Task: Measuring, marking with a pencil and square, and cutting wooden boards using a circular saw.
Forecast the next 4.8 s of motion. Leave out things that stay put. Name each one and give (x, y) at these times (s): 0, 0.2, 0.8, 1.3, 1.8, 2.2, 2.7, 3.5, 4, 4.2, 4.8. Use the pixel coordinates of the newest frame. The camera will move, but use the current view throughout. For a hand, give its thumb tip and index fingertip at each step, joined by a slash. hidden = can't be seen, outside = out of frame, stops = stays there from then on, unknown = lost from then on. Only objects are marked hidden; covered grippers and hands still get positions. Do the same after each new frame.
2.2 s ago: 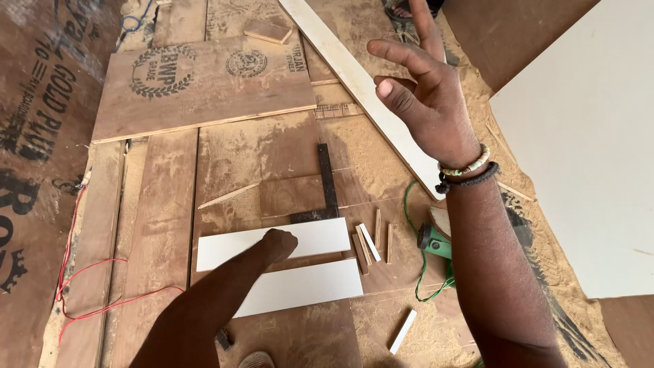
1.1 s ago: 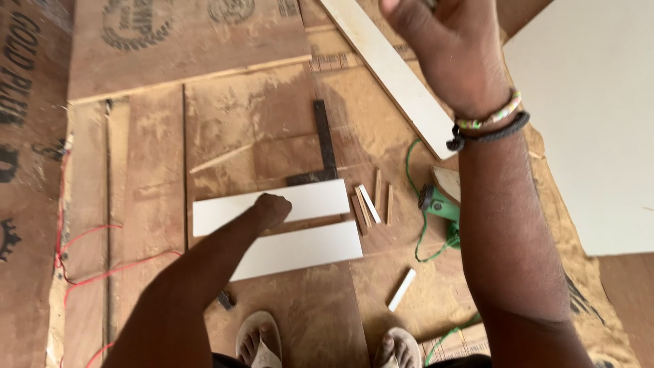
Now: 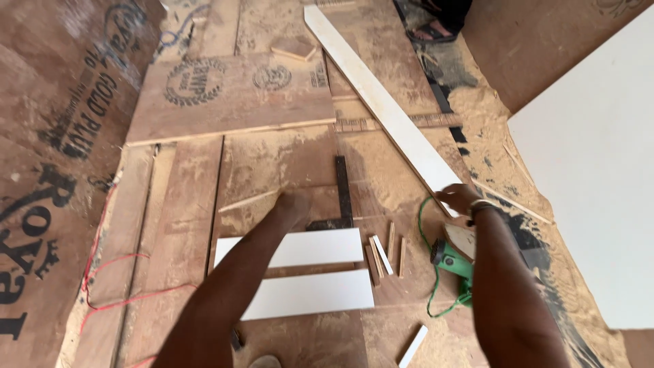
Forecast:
left hand: (314, 223)/(305, 218) (330, 159)/(322, 161) (316, 191)/(308, 191) (293, 193)/(282, 196) (285, 193)/(273, 197) (281, 195)/(268, 192) (284, 190)/(271, 189) (287, 190)/(273, 189) (287, 189)/(272, 189) (287, 189)/(271, 187) (333, 114)/(328, 113)
right hand: (436, 195)/(440, 195) (390, 184)/(395, 183) (360, 206)/(365, 203) (364, 209)/(370, 203) (393, 198)/(401, 201) (343, 60)/(343, 34) (377, 176)/(383, 175) (417, 199)/(425, 199) (425, 201)/(433, 204) (424, 200)/(433, 201) (355, 111)/(344, 115)

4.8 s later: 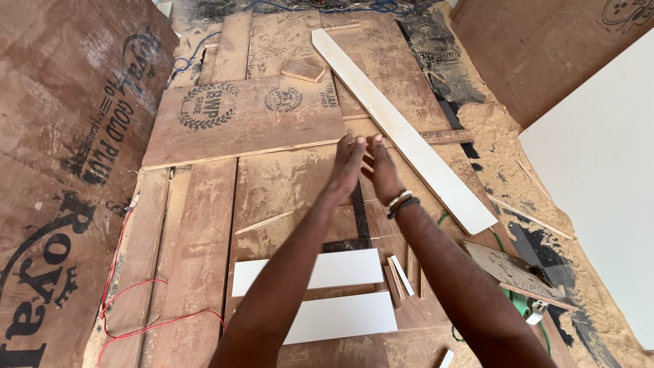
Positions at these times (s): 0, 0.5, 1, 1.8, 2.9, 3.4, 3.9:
blue and white tape measure: hidden hidden hidden hidden hidden (378, 228) (387, 248)
left hand: (359, 138)/(349, 135) (371, 140)/(389, 118) (334, 117)/(338, 111) (357, 113)/(355, 106) (321, 140)/(328, 148) (375, 215)/(359, 219) (380, 248)/(373, 250)
right hand: (381, 135)/(366, 138) (388, 127)/(381, 115) (403, 116)/(384, 105) (407, 106)/(405, 101) (418, 41)/(412, 58) (367, 230)/(370, 225) (376, 259)/(392, 260)

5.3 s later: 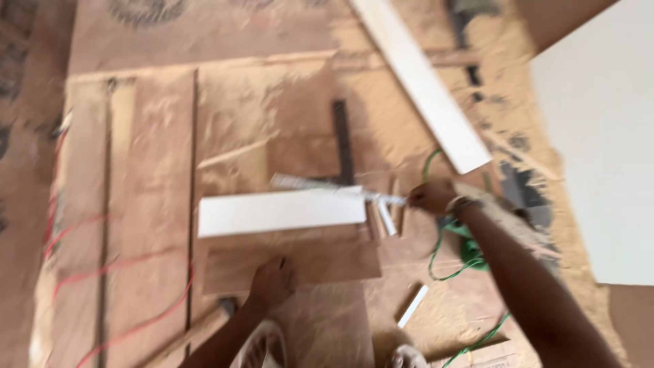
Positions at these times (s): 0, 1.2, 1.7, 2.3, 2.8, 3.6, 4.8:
white laminated board with brown plywood back: (291, 261) (283, 259) (279, 260) (281, 257) (285, 255) (298, 252) (298, 246)
blue and white tape measure: (414, 199) (343, 246) (338, 247) (343, 245) (326, 256) (390, 247) (378, 212)
left hand: (294, 285)/(291, 260) (215, 256)/(204, 251) (213, 261)/(206, 259) (208, 266)/(207, 269) (216, 257)/(210, 258) (211, 262)/(203, 259) (343, 305)/(339, 260)
right hand: (410, 204)/(412, 206) (345, 244)/(348, 251) (341, 245)/(348, 252) (350, 248)/(356, 251) (340, 257)/(349, 260) (389, 253)/(394, 256) (479, 274)/(485, 263)

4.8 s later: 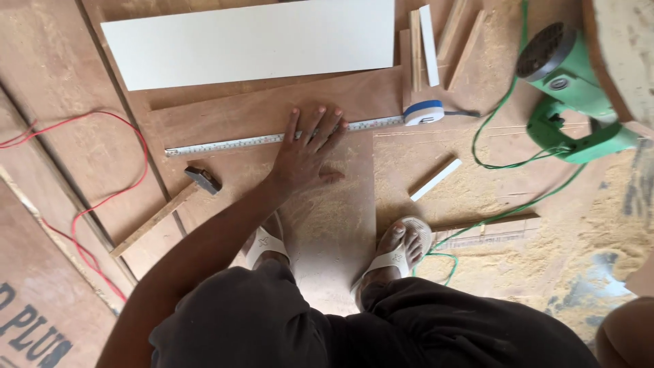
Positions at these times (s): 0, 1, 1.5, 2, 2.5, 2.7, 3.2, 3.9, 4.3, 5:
white laminated board with brown plywood back: (276, 116) (278, 111) (280, 112) (278, 112) (279, 112) (281, 111) (289, 116) stops
white laminated board: (253, 43) (253, 43) (253, 43) (253, 43) (253, 43) (253, 43) (253, 43) (254, 44) (245, 9) outside
blue and white tape measure: (423, 112) (423, 112) (423, 112) (423, 112) (423, 112) (427, 88) (408, 160) (457, 222) stops
pink pencil: hidden (445, 119) (439, 117) (438, 117) (440, 114) (480, 110) (447, 179) (441, 192) (433, 130) (457, 204)
left hand: (347, 181)/(345, 123) (344, 179)/(345, 122) (346, 179)/(346, 122) (347, 180)/(346, 123) (347, 179)/(346, 122) (347, 180)/(347, 124) (321, 164)/(313, 144) (292, 90)/(281, 37) (292, 46)/outside (205, 170)/(184, 156)
right hand: (576, 216)/(601, 203) (413, 110)/(416, 113) (410, 114)/(415, 114) (411, 112)/(415, 114) (412, 111)/(413, 110) (456, 80)/(446, 78) (402, 176)/(403, 149) (425, 199)/(430, 190) (411, 118)/(421, 110) (452, 204)/(448, 197)

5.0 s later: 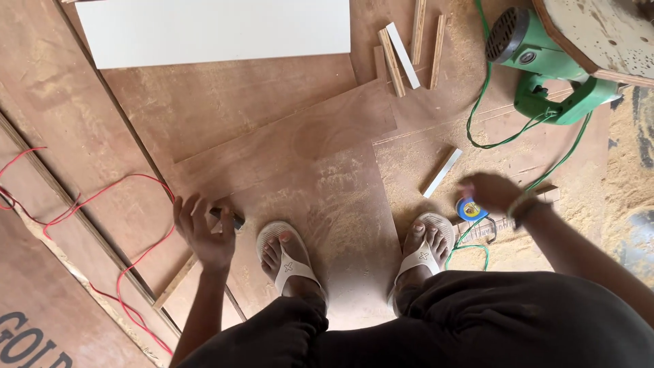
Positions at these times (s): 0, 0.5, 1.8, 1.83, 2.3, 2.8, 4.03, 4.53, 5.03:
blue and white tape measure: (471, 209) (459, 212) (416, 124) (416, 126) (416, 117) (416, 113) (407, 127) (453, 174) (491, 213)
pink pencil: (468, 192) (480, 216) (423, 137) (421, 139) (421, 131) (421, 127) (416, 141) (454, 198) (483, 194)
hammer with wooden handle: (189, 264) (189, 264) (189, 264) (189, 264) (189, 264) (189, 264) (189, 264) (214, 241) (221, 241)
left hand: (226, 205)/(206, 195) (342, 206)/(342, 193) (198, 210)/(199, 216) (199, 210)/(200, 215) (201, 206)/(203, 210) (201, 205)/(202, 209) (194, 212)/(199, 215) (228, 253)/(203, 243) (228, 260)/(215, 255)
right hand: (463, 194)/(457, 188) (456, 215)/(463, 197) (405, 128)/(415, 126) (405, 129)/(415, 127) (405, 128)/(417, 127) (406, 125)/(417, 124) (394, 135)/(407, 128) (443, 200)/(461, 199) (473, 197)/(484, 191)

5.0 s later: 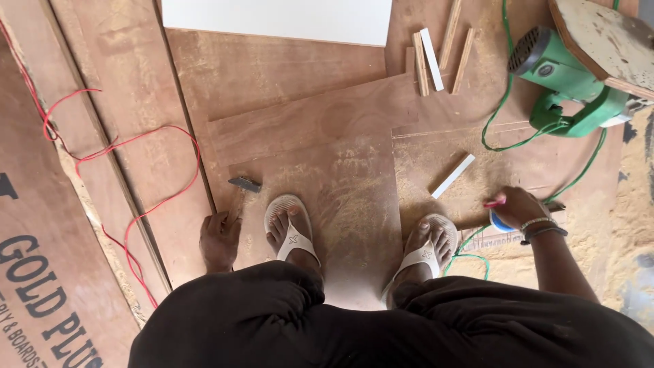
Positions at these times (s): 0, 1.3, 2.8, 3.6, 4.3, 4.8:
blue and white tape measure: (501, 219) (513, 206) stops
pink pencil: (495, 203) (474, 180) (416, 140) (419, 120) stops
black metal try square: hidden hidden (381, 88) (385, 67) stops
hammer with wooden handle: (236, 204) hidden (262, 169) stops
left hand: (240, 221)/(229, 214) outside (377, 93)/(355, 43) (381, 152)/(390, 93) stops
right hand: (484, 205)/(496, 202) (454, 171)/(447, 171) (399, 141)/(406, 161) (404, 121)/(408, 143) stops

